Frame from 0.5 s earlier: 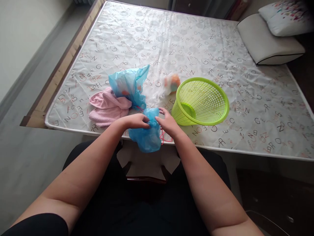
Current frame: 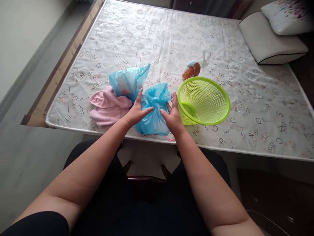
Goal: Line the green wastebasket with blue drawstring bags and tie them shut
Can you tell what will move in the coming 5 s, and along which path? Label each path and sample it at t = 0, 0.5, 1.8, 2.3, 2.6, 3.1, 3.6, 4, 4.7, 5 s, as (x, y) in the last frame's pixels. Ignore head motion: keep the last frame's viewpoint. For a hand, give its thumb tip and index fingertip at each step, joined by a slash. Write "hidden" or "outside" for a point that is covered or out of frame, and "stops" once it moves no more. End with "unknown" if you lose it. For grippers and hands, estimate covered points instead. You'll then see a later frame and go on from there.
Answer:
white plastic bag with orange and blue contents: (192, 70) (192, 70) hidden hidden hidden (158, 79) stops
blue drawstring bag: (155, 110) (167, 110) (159, 122) stops
blue drawstring bag: (129, 81) (129, 81) (129, 81) (129, 81) (129, 81) (129, 81) (129, 81) (136, 78) (138, 85) (139, 87)
left hand: (153, 108)/(143, 89) (152, 112)/(154, 110) (151, 115)/(147, 106) (153, 113)/(150, 106) (150, 113)/(148, 108) (148, 115)/(148, 109) (139, 100)/(140, 95) (139, 89)/(137, 83) (149, 104)/(148, 101) (155, 108)/(152, 106)
right hand: (159, 108)/(171, 91) (158, 120)/(152, 115) unknown

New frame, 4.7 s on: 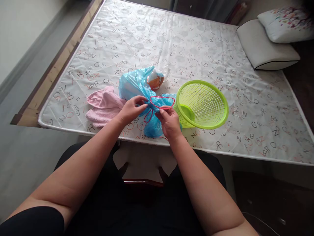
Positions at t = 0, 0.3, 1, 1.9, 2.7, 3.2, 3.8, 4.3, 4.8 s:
left hand: (148, 106)/(147, 103) (154, 110)/(151, 108) (158, 117)/(155, 115) (149, 110)/(147, 110) (153, 112)/(153, 110) (150, 103)/(148, 105) (104, 84)/(110, 87) (150, 115)/(151, 111) (144, 104)/(139, 99)
right hand: (159, 109)/(162, 109) (161, 111)/(163, 108) (156, 112)/(159, 114) (169, 105)/(170, 107) (156, 111)/(160, 111) (158, 116)/(157, 112) (161, 115)/(164, 114) (159, 109)/(162, 111) (171, 104)/(171, 107)

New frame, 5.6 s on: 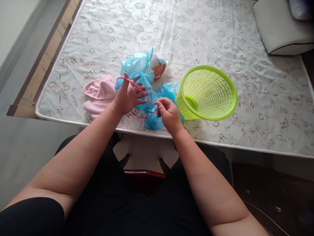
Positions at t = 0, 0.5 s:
left hand: (131, 68)/(143, 79) (138, 76)/(147, 90)
right hand: (157, 99)/(157, 104) (159, 103)/(162, 100)

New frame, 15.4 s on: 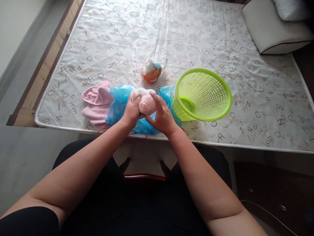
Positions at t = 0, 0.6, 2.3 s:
white plastic bag with orange print: (144, 102) (150, 108) (148, 87)
left hand: (142, 92)/(141, 92) (155, 113)/(154, 109) (144, 101)/(141, 92)
right hand: (145, 113)/(144, 95) (146, 111)/(149, 102) (154, 117)/(151, 116)

